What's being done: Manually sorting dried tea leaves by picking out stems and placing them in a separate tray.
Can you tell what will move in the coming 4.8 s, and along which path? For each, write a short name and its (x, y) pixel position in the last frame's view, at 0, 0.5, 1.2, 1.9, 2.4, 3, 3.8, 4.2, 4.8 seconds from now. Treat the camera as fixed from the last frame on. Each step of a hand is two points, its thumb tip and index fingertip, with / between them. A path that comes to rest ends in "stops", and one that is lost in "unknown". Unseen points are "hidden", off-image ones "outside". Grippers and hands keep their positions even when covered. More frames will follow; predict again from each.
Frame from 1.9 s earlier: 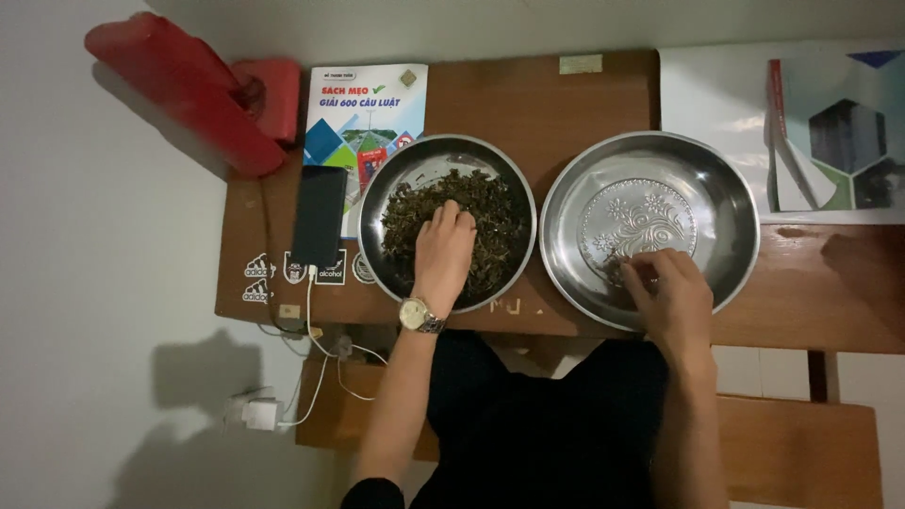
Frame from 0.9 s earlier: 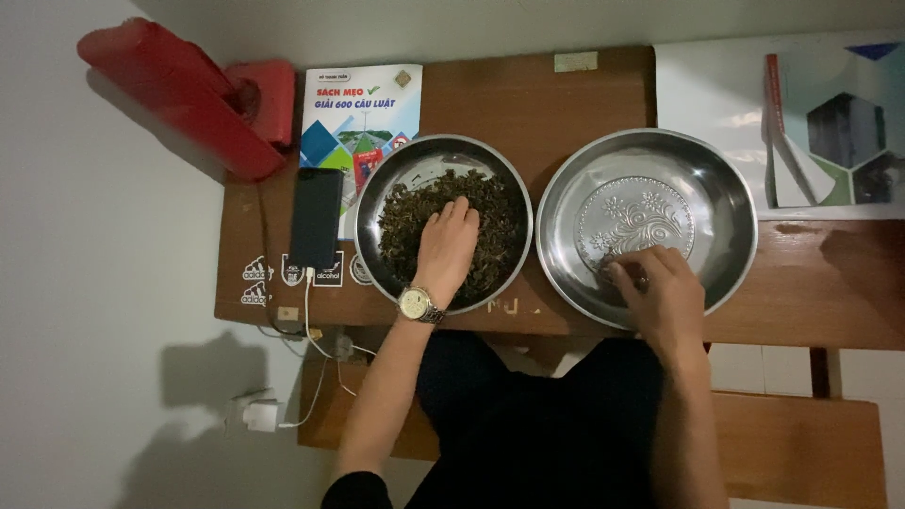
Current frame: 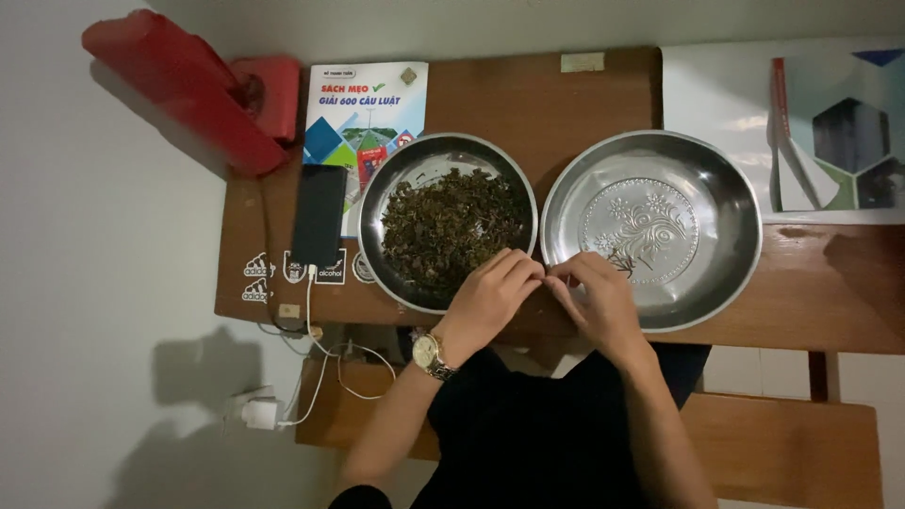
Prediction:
thin dried tea stem: (544, 274) (593, 264) hidden hidden hidden hidden hidden hidden hidden
thin dried tea stem: hidden hidden hidden hidden hidden hidden (476, 233) (499, 284) (583, 278)
left hand: (543, 279)/(538, 278) (489, 215)/(487, 215) (498, 215)/(488, 220) (499, 211)/(491, 218) (501, 216)/(490, 222) (474, 225)/(491, 214) (468, 239)/(472, 234) (497, 285)/(495, 282) (462, 280)/(459, 273)
right hand: (547, 277)/(549, 278) (598, 270)/(604, 264) (640, 272)/(652, 271) (573, 333)/(583, 321) (569, 331)/(579, 327) (573, 334)/(580, 331) (639, 267)/(649, 263) (553, 284)/(560, 280) (582, 283)/(585, 276)

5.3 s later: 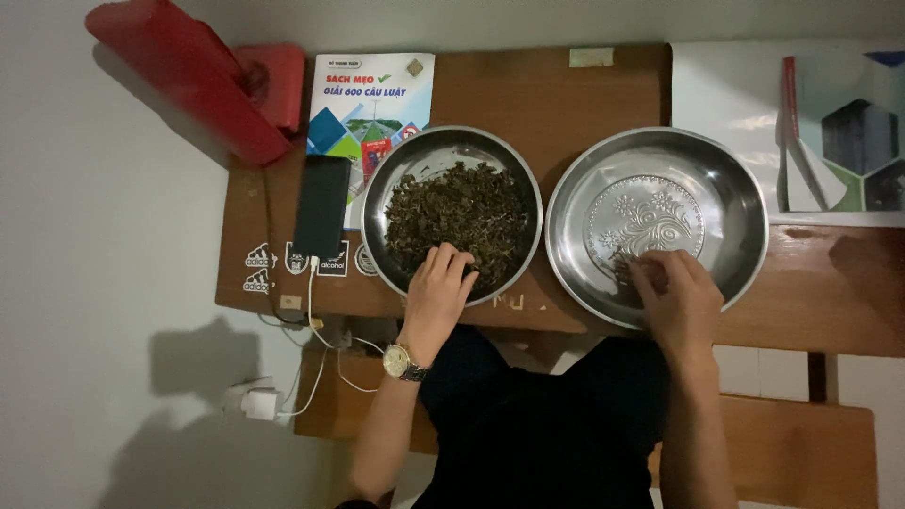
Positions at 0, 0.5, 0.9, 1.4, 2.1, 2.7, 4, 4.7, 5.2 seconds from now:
left hand: (474, 272)/(468, 266) (469, 269)/(467, 267) (427, 270)/(428, 271) (441, 284)/(435, 280) (442, 275)/(429, 277) (443, 275)/(434, 278) (439, 270)/(433, 277) (438, 269)/(435, 277) (427, 274)/(425, 282)
right hand: (634, 267)/(642, 259) (623, 271)/(629, 264) (621, 272)/(627, 264) (615, 273)/(620, 265) (617, 273)/(621, 265) (615, 273)/(620, 266) (611, 275)/(616, 266) stops

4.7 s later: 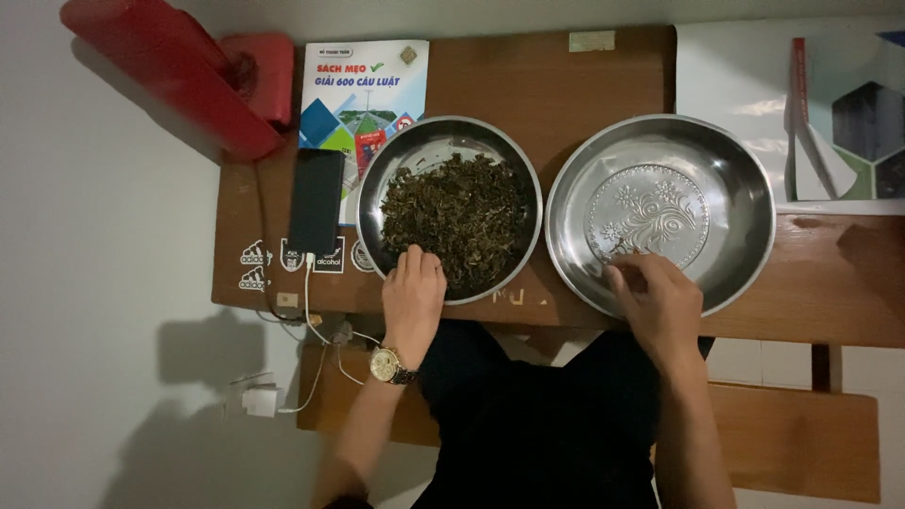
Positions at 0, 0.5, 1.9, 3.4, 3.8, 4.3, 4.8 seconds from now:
left hand: (435, 264)/(433, 272) (424, 269)/(422, 278) (446, 268)/(450, 271) (449, 203)/(451, 192) (435, 219)/(456, 187) (444, 209)/(454, 187) (477, 204)/(478, 213)
right hand: (609, 270)/(615, 262) (608, 269)/(613, 261) (533, 263)/(534, 257) (619, 265)/(627, 257) (614, 263)/(625, 256) (613, 259)/(616, 255) (569, 262)/(573, 258)

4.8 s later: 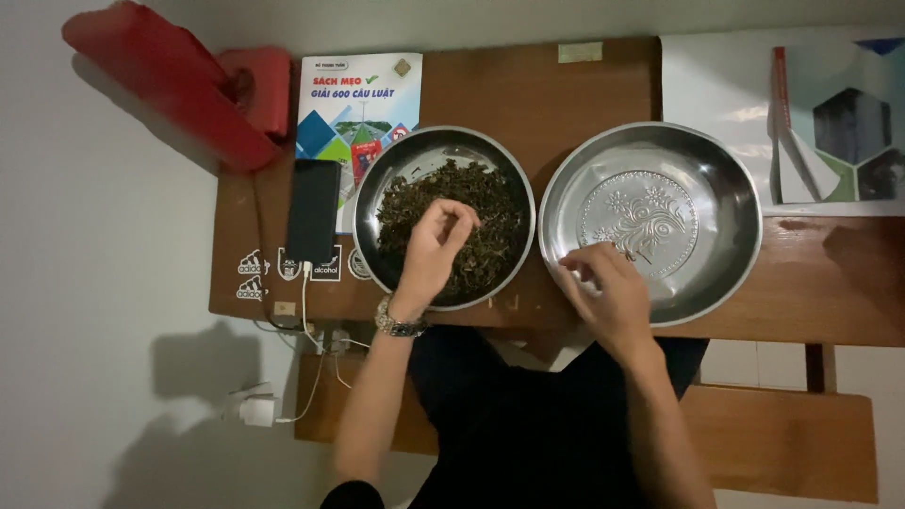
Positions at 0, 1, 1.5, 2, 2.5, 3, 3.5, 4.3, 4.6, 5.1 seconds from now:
thin dried tea stem: (478, 226) (501, 266) (571, 256) hidden hidden hidden hidden hidden hidden hidden
thin dried tea stem: hidden hidden hidden hidden hidden (380, 257) (507, 312) (558, 285) hidden hidden
left hand: (469, 212)/(470, 221) (464, 250)/(464, 252) (405, 202)/(405, 211) (383, 253)/(376, 251) (391, 243)/(378, 244) (389, 252)/(369, 257) (505, 314)/(498, 318) (453, 297)/(448, 292) (406, 283)/(393, 280) (475, 267)/(467, 261)
right hand: (561, 267)/(564, 263) (507, 267)/(507, 265) (570, 260)/(569, 262) (631, 265)/(636, 264) (623, 268)/(631, 264) (616, 269)/(622, 265) (516, 307)/(517, 302) (560, 291)/(560, 288) (621, 263)/(629, 261) (622, 267)/(629, 260)

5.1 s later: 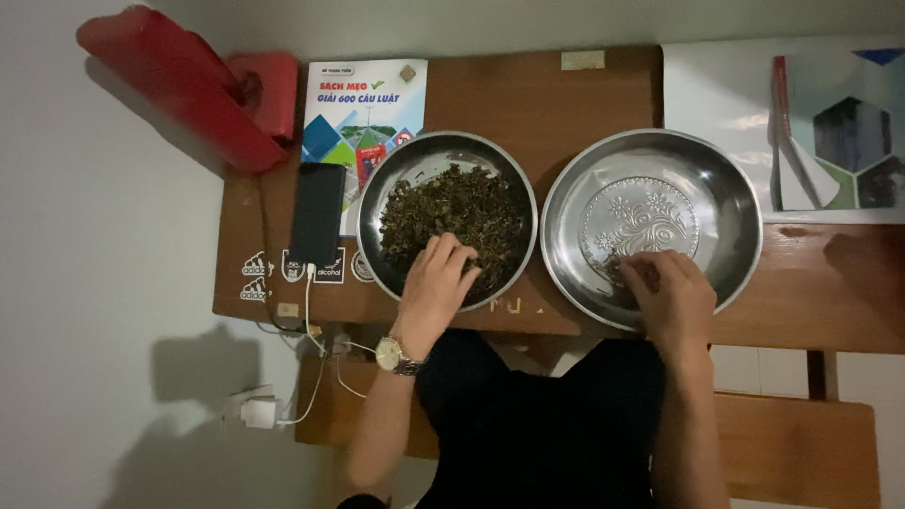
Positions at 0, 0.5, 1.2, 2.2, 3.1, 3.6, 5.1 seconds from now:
thin dried tea stem: hidden hidden hidden hidden (490, 273) (490, 282) (466, 289)
left hand: (479, 268)/(471, 262) (481, 238)/(476, 244) (477, 271)/(467, 271) (470, 271)/(473, 276) (488, 273)/(488, 272) (485, 278)/(491, 278) (461, 291)/(464, 291)
right hand: (625, 269)/(633, 262) (627, 267)/(633, 262) (624, 268)/(625, 263) (614, 273)/(617, 269) (548, 286)/(551, 278) (494, 291)/(493, 283) (482, 282)/(483, 269)

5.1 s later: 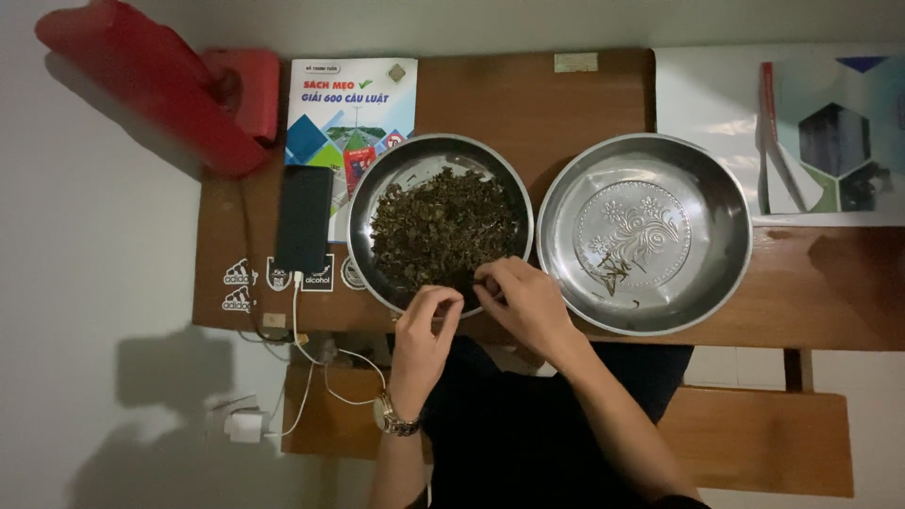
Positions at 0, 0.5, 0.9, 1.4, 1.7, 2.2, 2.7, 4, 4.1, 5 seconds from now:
thin dried tea stem: (464, 298) (509, 305) (564, 297) hidden hidden hidden hidden hidden hidden hidden
left hand: (458, 301)/(462, 301) (505, 300)/(503, 305) (546, 306)/(547, 308) (434, 260)/(435, 263) (391, 220)/(389, 225) (401, 182)/(386, 188) (383, 193)/(392, 184) (515, 284)/(519, 285) (510, 284)/(510, 284) (511, 294)/(510, 291)
right hand: (478, 289)/(479, 277) (511, 309)/(509, 300) (567, 308)/(571, 302) (628, 288)/(634, 282) (627, 287)/(631, 281) (620, 285)/(629, 281) (614, 283)/(623, 280) (522, 284)/(520, 269) (520, 282)/(516, 271) (523, 296)/(522, 289)

